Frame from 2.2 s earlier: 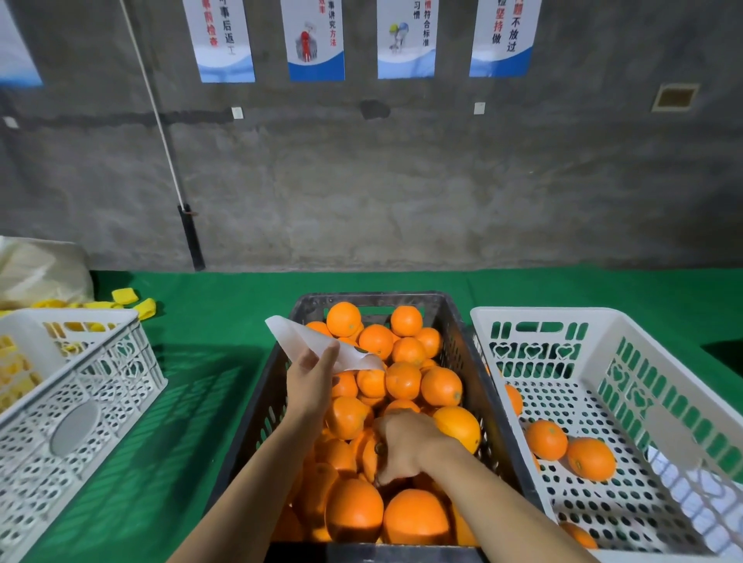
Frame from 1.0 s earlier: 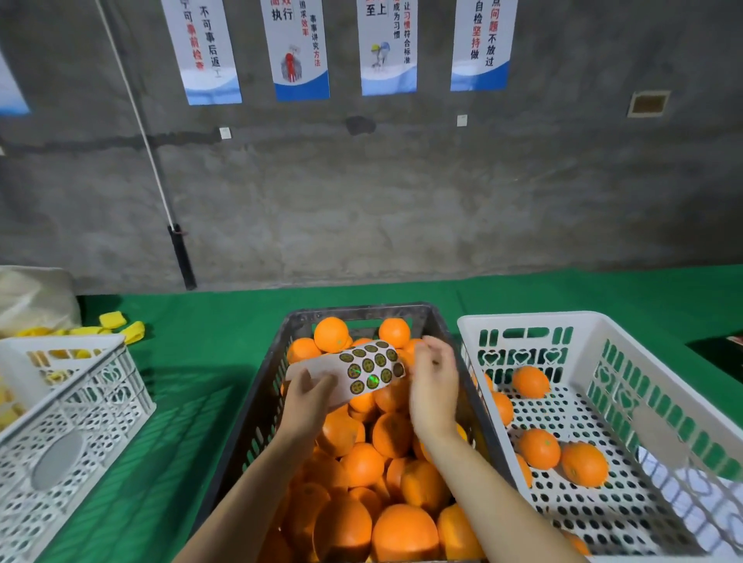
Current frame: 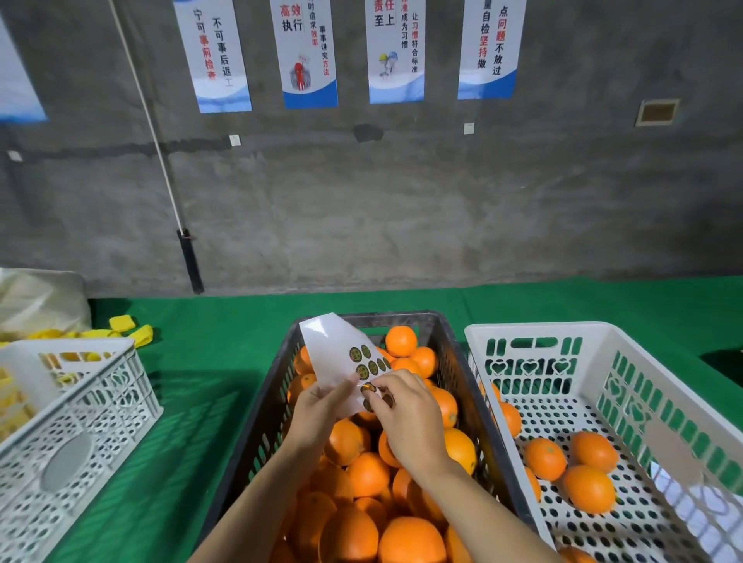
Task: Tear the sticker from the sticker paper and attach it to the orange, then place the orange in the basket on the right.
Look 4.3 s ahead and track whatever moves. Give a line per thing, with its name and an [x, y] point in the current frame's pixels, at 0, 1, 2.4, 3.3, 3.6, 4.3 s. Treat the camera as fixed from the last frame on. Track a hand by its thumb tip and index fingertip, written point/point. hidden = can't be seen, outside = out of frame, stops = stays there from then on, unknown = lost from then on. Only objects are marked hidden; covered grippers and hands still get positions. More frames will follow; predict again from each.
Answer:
white sticker sheet: [342, 354] [330, 358] [316, 373] [305, 367] [326, 360] [355, 379]
orange: [345, 442] [345, 442] [345, 442] [357, 397] [425, 345] [529, 455]
left hand: [357, 374]/[364, 395] [338, 373]/[343, 377] [315, 370]/[323, 381] [303, 368]/[313, 373] [320, 368]/[336, 373] [349, 383]/[355, 380]
right hand: [367, 391]/[371, 387] [370, 386]/[369, 389] [341, 437]/[353, 413] [343, 396]/[360, 405] [443, 341]/[422, 348] [406, 358]/[405, 357]

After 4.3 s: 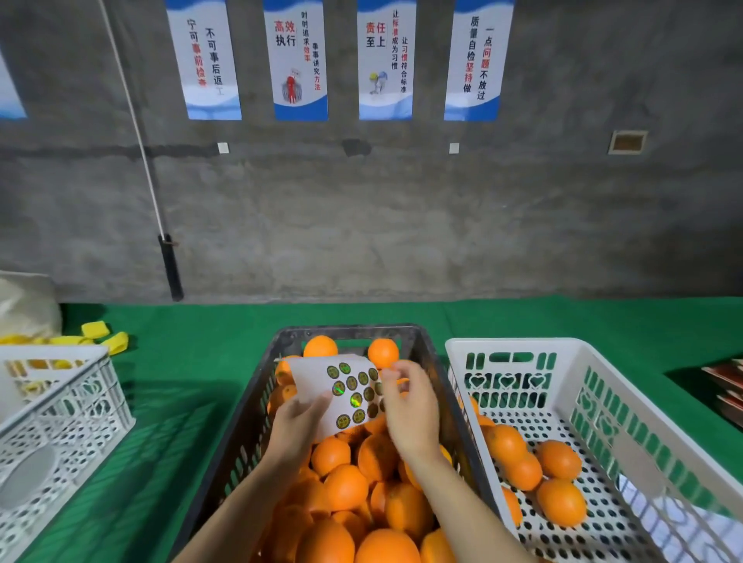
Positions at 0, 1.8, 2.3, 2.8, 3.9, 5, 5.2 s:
white sticker sheet: [337, 391] [307, 380] [320, 386] [334, 393] [312, 382] [333, 390] [337, 382]
orange: hidden hidden [309, 498] [309, 498] [344, 416] [491, 416] [491, 416]
left hand: [330, 395]/[337, 392] [283, 379]/[287, 389] [300, 381]/[305, 386] [312, 383]/[317, 385] [290, 377]/[299, 384] [326, 394]/[330, 389] [329, 399]/[339, 399]
right hand: [387, 371]/[386, 369] [328, 446]/[326, 458] [313, 485]/[313, 484] [312, 488]/[316, 462] [325, 434]/[349, 419] [371, 372]/[369, 367] [336, 395]/[338, 376]

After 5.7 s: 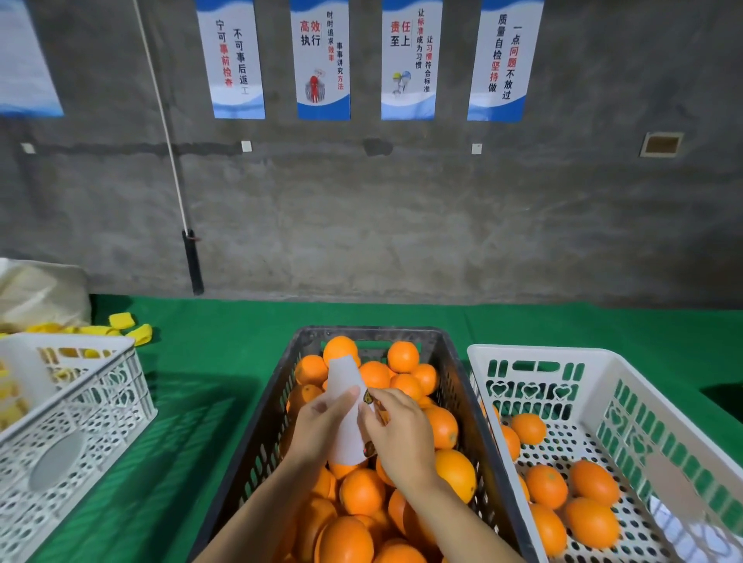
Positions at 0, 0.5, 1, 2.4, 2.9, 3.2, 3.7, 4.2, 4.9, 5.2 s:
white sticker sheet: [347, 406] [334, 390] [313, 393] [322, 393] [319, 392] [313, 392] [312, 394] [339, 398] stops
orange: hidden [315, 527] [315, 527] [315, 527] [319, 507] [375, 425] [470, 386] [554, 498] stops
left hand: [361, 390]/[363, 411] [319, 375]/[329, 389] [292, 375]/[297, 382] [301, 377]/[304, 383] [302, 375]/[305, 382] [298, 375]/[304, 380] [302, 375]/[309, 379] [323, 380]/[330, 383] [347, 400]/[355, 393] [351, 398]/[364, 405]
right hand: [361, 403]/[365, 387] [379, 398]/[375, 411] [334, 482]/[330, 485] [311, 488]/[314, 491] [303, 537]/[315, 482] [357, 422]/[370, 416] [494, 389]/[464, 388] [406, 376]/[399, 376] [352, 402]/[357, 388] [350, 404]/[353, 389]

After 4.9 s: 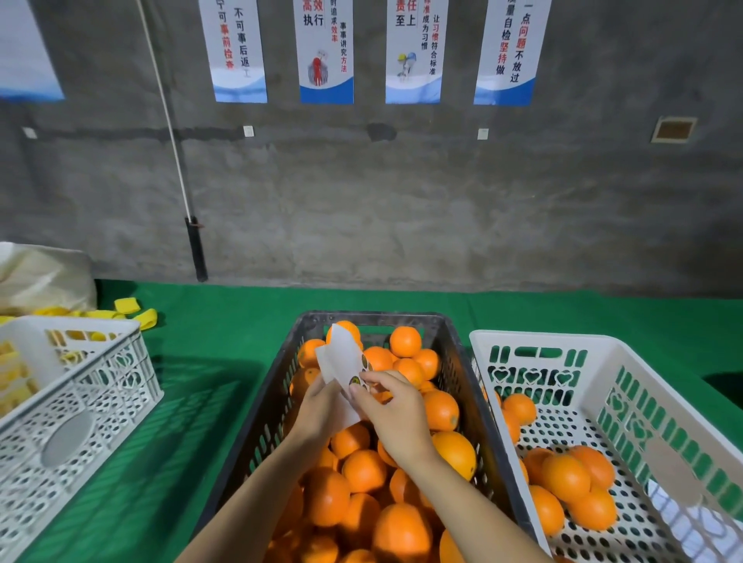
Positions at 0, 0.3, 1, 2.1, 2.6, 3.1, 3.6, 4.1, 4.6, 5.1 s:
white sticker sheet: [342, 371] [342, 376] [349, 374] [346, 376] [353, 373] [319, 363] [330, 366] [334, 368] [335, 369] [316, 371]
orange: [326, 497] [326, 497] [326, 497] [326, 497] [326, 497] [326, 497] [326, 497] [326, 497] [312, 498] [386, 386]
left hand: [349, 382]/[358, 375] [354, 380]/[366, 387] [344, 364]/[361, 364] [348, 369]/[349, 377] [355, 370]/[352, 387] [312, 358]/[318, 375] [326, 362]/[333, 370] [329, 364]/[335, 377] [330, 365]/[335, 377] [303, 357]/[308, 369]
right hand: [355, 384]/[359, 371] [352, 385]/[356, 371] [361, 389]/[360, 382] [354, 394]/[359, 378] [360, 388]/[365, 405] [330, 446]/[334, 452] [322, 482]/[330, 479] [322, 472]/[329, 462] [318, 527]/[320, 463] [383, 375]/[383, 397]

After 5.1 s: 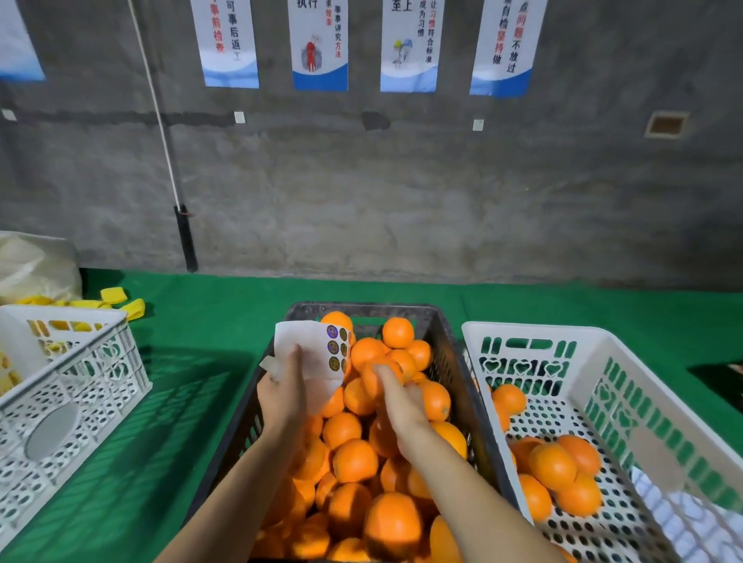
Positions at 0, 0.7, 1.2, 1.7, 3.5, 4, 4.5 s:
white sticker sheet: [310, 361] [348, 372] [351, 381] [351, 372] [411, 352] [421, 345] [409, 349]
orange: [381, 376] [503, 416] stops
left hand: [297, 347]/[302, 358] [330, 355]/[329, 360] [331, 347]/[330, 363] [374, 386]/[367, 366] unknown
right hand: [377, 365]/[377, 388] [444, 345]/[433, 354] [387, 359]/[382, 375] [365, 369]/[361, 371] [437, 345]/[427, 347] [444, 344]/[432, 347] [437, 345]/[427, 349]

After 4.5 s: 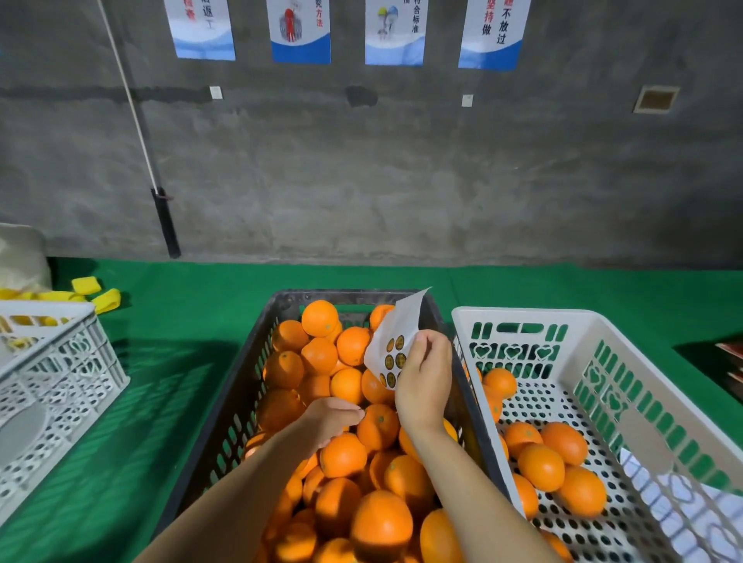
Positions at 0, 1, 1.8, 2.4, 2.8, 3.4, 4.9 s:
white sticker sheet: [395, 340] [394, 339] [329, 438] [352, 432] [360, 402] [350, 370] [306, 348]
orange: [377, 426] [379, 422] [349, 341] [414, 330] [523, 454] stops
left hand: [361, 412]/[359, 410] [387, 438]/[377, 408] [344, 331]/[363, 336] [346, 342]/[323, 386] [329, 332]/[345, 361] [349, 338]/[357, 357] [279, 330]/[299, 349]
right hand: [424, 336]/[413, 340] [427, 338]/[414, 344] [342, 382]/[360, 324] [411, 324]/[399, 364] [453, 322]/[428, 333] [350, 363]/[362, 345] [343, 407]/[344, 419]

